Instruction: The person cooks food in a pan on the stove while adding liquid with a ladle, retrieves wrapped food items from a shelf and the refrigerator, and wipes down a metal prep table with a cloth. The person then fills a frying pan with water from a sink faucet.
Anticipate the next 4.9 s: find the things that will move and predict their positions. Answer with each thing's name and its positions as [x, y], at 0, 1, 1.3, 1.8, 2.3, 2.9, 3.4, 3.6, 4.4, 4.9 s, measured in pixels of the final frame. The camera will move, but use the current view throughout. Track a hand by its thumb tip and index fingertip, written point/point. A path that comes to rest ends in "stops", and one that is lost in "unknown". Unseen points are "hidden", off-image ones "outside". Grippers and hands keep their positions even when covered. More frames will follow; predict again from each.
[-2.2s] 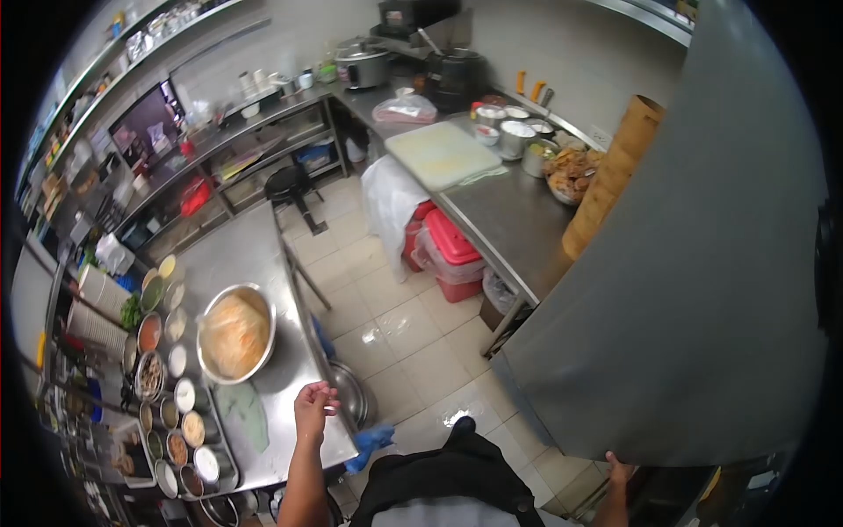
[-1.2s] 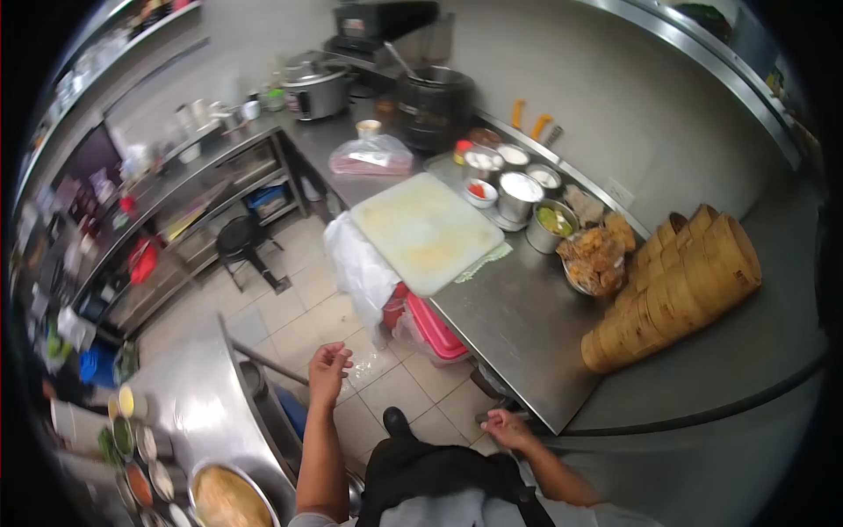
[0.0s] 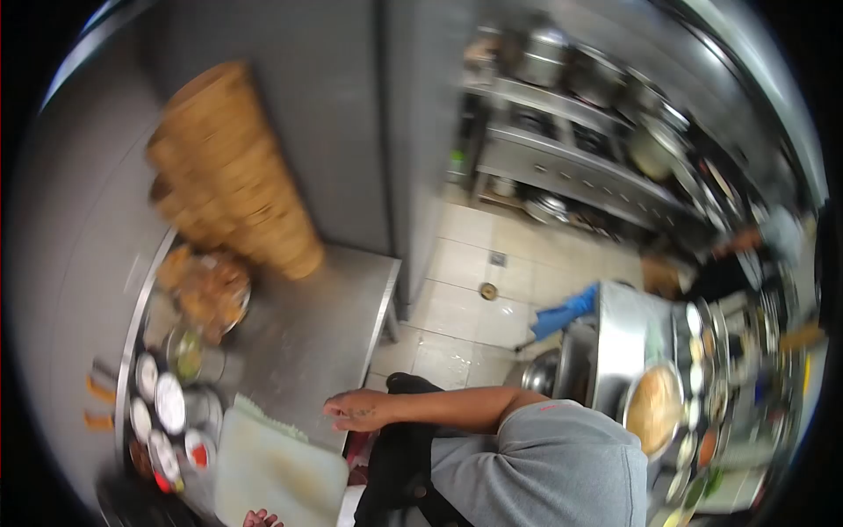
light green cloth: [665, 342] [665, 342] [683, 352] [716, 339] [682, 284] [268, 403] [290, 311] [334, 293] [355, 358] hidden
left hand: [254, 519]/[248, 513] [473, 332]/[465, 319] [495, 329]/[489, 314] [466, 349]/[461, 336] [532, 361]/[522, 304] [276, 490]/[269, 483] [285, 514]/[282, 508] [277, 509]/[273, 501] [423, 308]/[419, 302] [536, 187]/[532, 187]
right hand: [337, 425]/[331, 410] [661, 365]/[665, 368] [695, 358]/[697, 358] [740, 326]/[739, 330] [719, 276]/[712, 268] [278, 422]/[259, 413] [306, 312]/[300, 294] [373, 295]/[372, 280] [472, 293]/[466, 288] [720, 178]/[714, 155]

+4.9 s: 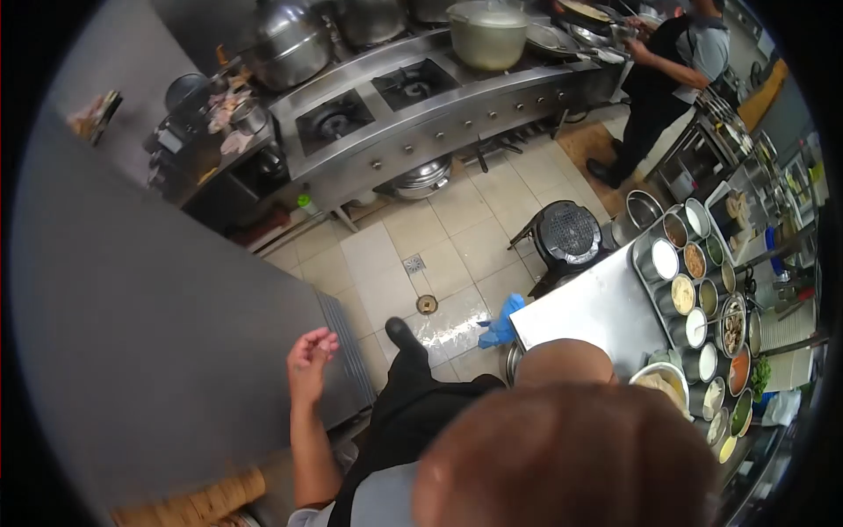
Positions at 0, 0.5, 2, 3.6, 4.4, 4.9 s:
frying pan with black handle: hidden hidden hidden [508, 131] [408, 38] [412, 45]
left hand: [324, 337]/[325, 328] [332, 140]/[336, 141] [297, 115]/[299, 120] [314, 217]/[319, 226] [410, 91]/[414, 99] [410, 97]/[412, 104]
right hand: outside [416, 22]/[510, 26] [375, 74]/[379, 80] [516, 193]/[522, 199] [422, 95]/[430, 102] [460, 124]/[473, 130]

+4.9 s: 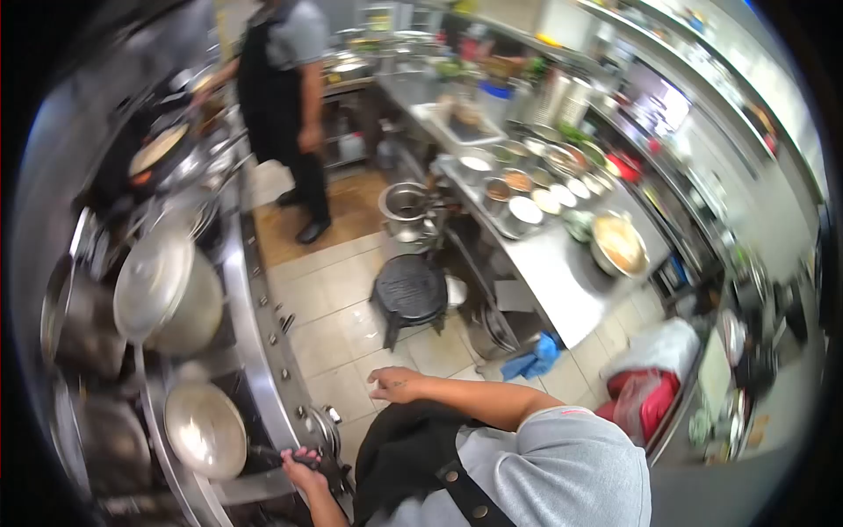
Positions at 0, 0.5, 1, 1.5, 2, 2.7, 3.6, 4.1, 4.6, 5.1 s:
frying pan with black handle: [205, 430] [242, 412] stops
clear plastic food bag: [618, 242] [620, 239] [612, 248] [636, 232] [578, 268] [560, 276] [555, 276] [564, 268] [560, 280] [565, 285]
left hand: [284, 448]/[290, 447] [302, 431]/[298, 425] [551, 299]/[548, 301] [643, 240]/[641, 224] [603, 245]/[596, 243] [591, 267]/[578, 273] [551, 268]/[549, 249] [594, 245]/[596, 234] [601, 256]/[600, 251] [600, 255]/[588, 250]
right hand: [373, 394]/[371, 378] [633, 236]/[639, 234] [643, 215]/[641, 226] [672, 193]/[667, 209] [613, 213]/[611, 233] [604, 260]/[608, 262] [606, 263]/[608, 259] [600, 244]/[602, 244] [605, 259]/[608, 252] [615, 265]/[617, 267]

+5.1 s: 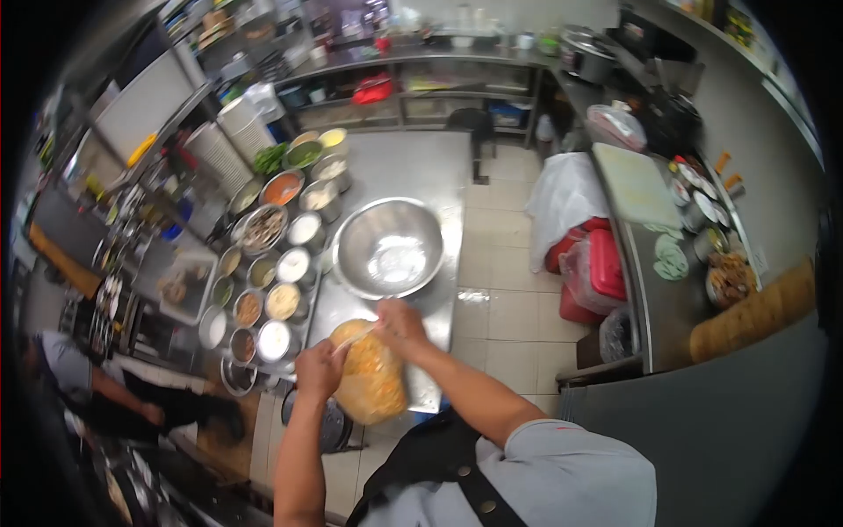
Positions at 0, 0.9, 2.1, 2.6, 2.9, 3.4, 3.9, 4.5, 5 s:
clear plastic food bag: [367, 372] [360, 375] [354, 362] [367, 385] [366, 380] [375, 388] [362, 424] outside outside
left hand: [347, 343]/[332, 355] [335, 337]/[335, 334] [314, 367]/[324, 372] [321, 360]/[334, 370] [321, 393]/[335, 398] [334, 409]/[354, 403] [337, 453]/[345, 431] outside unknown
right hand: [378, 323]/[385, 316] [361, 321]/[360, 322] [375, 325]/[372, 324] [322, 353]/[322, 351] [319, 318]/[319, 323] [357, 318]/[358, 321] [321, 383]/[318, 382] outside outside

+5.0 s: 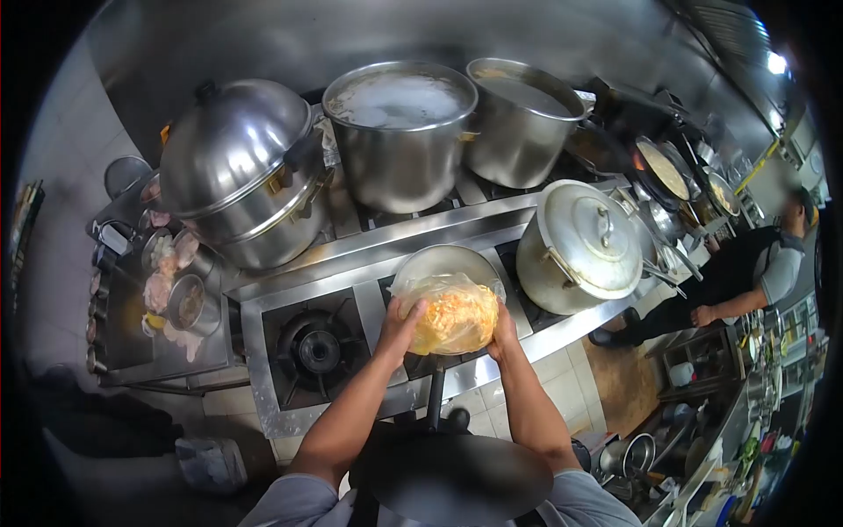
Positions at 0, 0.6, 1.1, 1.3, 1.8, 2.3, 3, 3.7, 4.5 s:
clear plastic food bag: [449, 314] [447, 299] [448, 291] [447, 293] [454, 301] [458, 315] [454, 274] [284, 390] [204, 471]
left hand: [421, 298]/[412, 284] [422, 258]/[416, 287] [433, 263]/[422, 262] [417, 252]/[413, 261] [418, 272]/[417, 282] [466, 263]/[463, 271] [457, 288]/[443, 278] [271, 400]/[245, 385] [250, 460]/[253, 464]
right hand: [499, 294]/[478, 292] [488, 306]/[482, 313] [485, 297]/[488, 295] [481, 296]/[483, 297] [483, 274]/[481, 281] [463, 286]/[465, 277] [472, 278]/[469, 259] [442, 355]/[431, 326] [455, 419]/[466, 420]

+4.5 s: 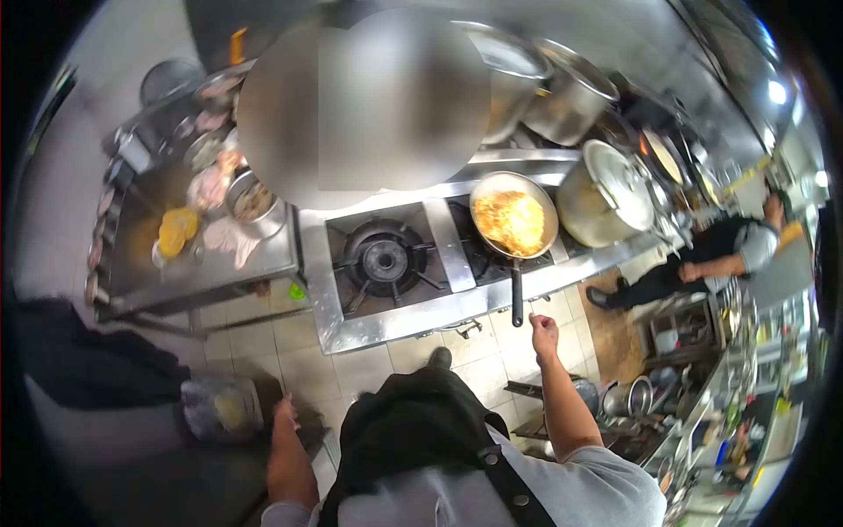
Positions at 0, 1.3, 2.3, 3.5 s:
frying pan with black handle: [514, 215] [512, 219] [529, 226] [557, 229]
long metal ladle: hidden hidden [653, 400] [688, 373]
left hand: [289, 390]/[287, 398] [542, 300]/[536, 311] [561, 305]/[562, 315] [610, 296]/[601, 306]
right hand: [530, 312]/[536, 316] [572, 408]/[584, 402] [658, 406]/[658, 407] [667, 403]/[667, 399]

